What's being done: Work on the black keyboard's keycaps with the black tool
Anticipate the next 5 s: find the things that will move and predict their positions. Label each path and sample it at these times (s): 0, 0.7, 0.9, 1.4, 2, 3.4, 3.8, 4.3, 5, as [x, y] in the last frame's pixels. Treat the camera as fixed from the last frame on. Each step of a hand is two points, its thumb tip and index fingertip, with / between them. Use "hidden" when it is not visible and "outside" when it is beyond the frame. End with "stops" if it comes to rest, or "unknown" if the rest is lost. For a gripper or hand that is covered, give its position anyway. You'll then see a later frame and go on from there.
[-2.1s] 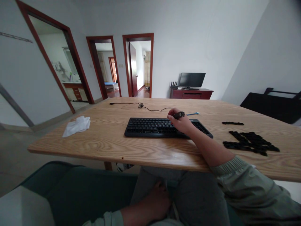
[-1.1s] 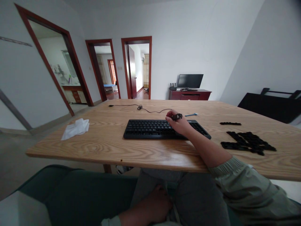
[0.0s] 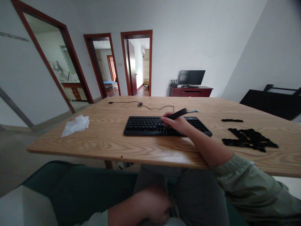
black keycap puller tool: [177, 114] [169, 109] [165, 108] [166, 109] [174, 116] [169, 120] [171, 119] [171, 121] [170, 121]
right hand: [161, 119]/[162, 121] [157, 111]/[161, 119] [154, 110]/[159, 118] [155, 111]/[161, 119] [161, 123]/[161, 124] [158, 126]/[156, 123] [160, 124]/[159, 122] [160, 123]/[159, 122] [159, 122]/[160, 122]

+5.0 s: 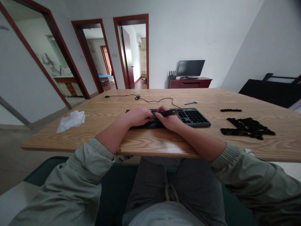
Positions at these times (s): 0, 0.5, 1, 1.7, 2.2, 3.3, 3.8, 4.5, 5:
black keycap puller tool: [167, 113] [170, 111] [167, 111] [170, 112] [167, 105] [160, 103] [163, 105] [168, 104] [167, 104]
left hand: [150, 119]/[150, 122] [151, 120]/[152, 122] [151, 120]/[151, 121] [151, 119]/[152, 118] [151, 118]/[151, 119] [152, 123]/[151, 120] [153, 122]/[153, 120] [153, 122]/[153, 121] [149, 117]/[149, 116]
right hand: [157, 114]/[157, 114] [158, 114]/[158, 114] [158, 114]/[157, 113] [159, 117]/[157, 117] [153, 113]/[155, 117] [151, 111]/[154, 115] [152, 110]/[155, 114] [157, 107]/[159, 111] [153, 108]/[155, 113]

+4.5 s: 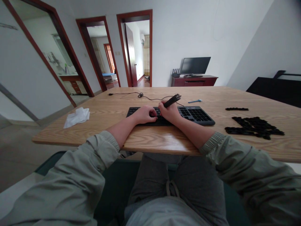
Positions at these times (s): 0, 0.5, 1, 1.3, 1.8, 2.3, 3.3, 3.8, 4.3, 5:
black keycap puller tool: [171, 101] [171, 102] [169, 103] [169, 101] [168, 103] [167, 103] [167, 104] [168, 105] [167, 109] [168, 108]
left hand: [156, 119]/[156, 118] [152, 114]/[152, 113] [152, 118]/[153, 118] stops
right hand: [160, 104]/[162, 109] [156, 105]/[158, 110] [154, 105]/[156, 112] [155, 104]/[158, 112] [154, 106]/[157, 112] [154, 106]/[157, 113] [155, 108]/[157, 113] [155, 109]/[157, 114] [153, 111]/[154, 113] [157, 112]/[156, 112]

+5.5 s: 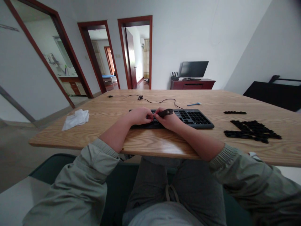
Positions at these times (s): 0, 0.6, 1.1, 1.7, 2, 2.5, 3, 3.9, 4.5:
black keycap puller tool: [166, 113] [168, 113] [170, 112] [169, 109] [171, 110] [171, 115] [173, 114] [172, 120] [171, 120]
left hand: [151, 120]/[151, 122] [153, 120]/[153, 120] [154, 120]/[153, 122] [153, 119]/[154, 121] [155, 118]/[155, 118] [152, 121]/[154, 121] [153, 122]/[155, 121] [153, 122]/[154, 121] [154, 117]/[155, 116]
right hand: [156, 115]/[156, 116] [156, 116]/[156, 117] [157, 116]/[158, 119] [157, 114]/[157, 117] [157, 112]/[158, 115] [159, 117]/[157, 118] [160, 118]/[159, 117] [162, 121]/[157, 119] [161, 120]/[155, 115]

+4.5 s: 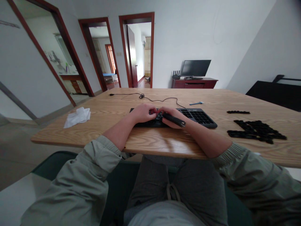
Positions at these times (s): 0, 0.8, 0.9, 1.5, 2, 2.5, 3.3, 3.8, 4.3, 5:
black keycap puller tool: [173, 119] [169, 116] [170, 116] [172, 114] [171, 107] [171, 102] [166, 110] [168, 114] stops
left hand: [156, 115]/[157, 115] [160, 107]/[158, 107] [159, 107]/[158, 107] [155, 105]/[155, 107] [154, 111]/[155, 111] [153, 111]/[155, 111] [153, 110]/[156, 111] [146, 99]/[147, 102] [136, 103]/[137, 106] [137, 104]/[137, 108]
right hand: [163, 119]/[157, 114] [159, 117]/[157, 107] [159, 117]/[160, 116] [159, 117]/[160, 119] [160, 115]/[162, 119] [162, 104]/[165, 110] [162, 116]/[166, 111] [164, 119]/[168, 120] [162, 116]/[163, 115] [163, 116]/[166, 120]

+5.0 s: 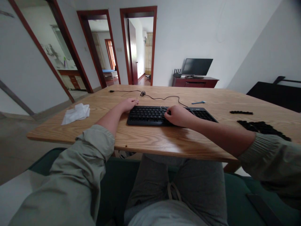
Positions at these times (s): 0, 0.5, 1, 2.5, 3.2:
black keycap puller tool: [168, 112] [168, 111] [167, 111] [161, 111] [163, 108]

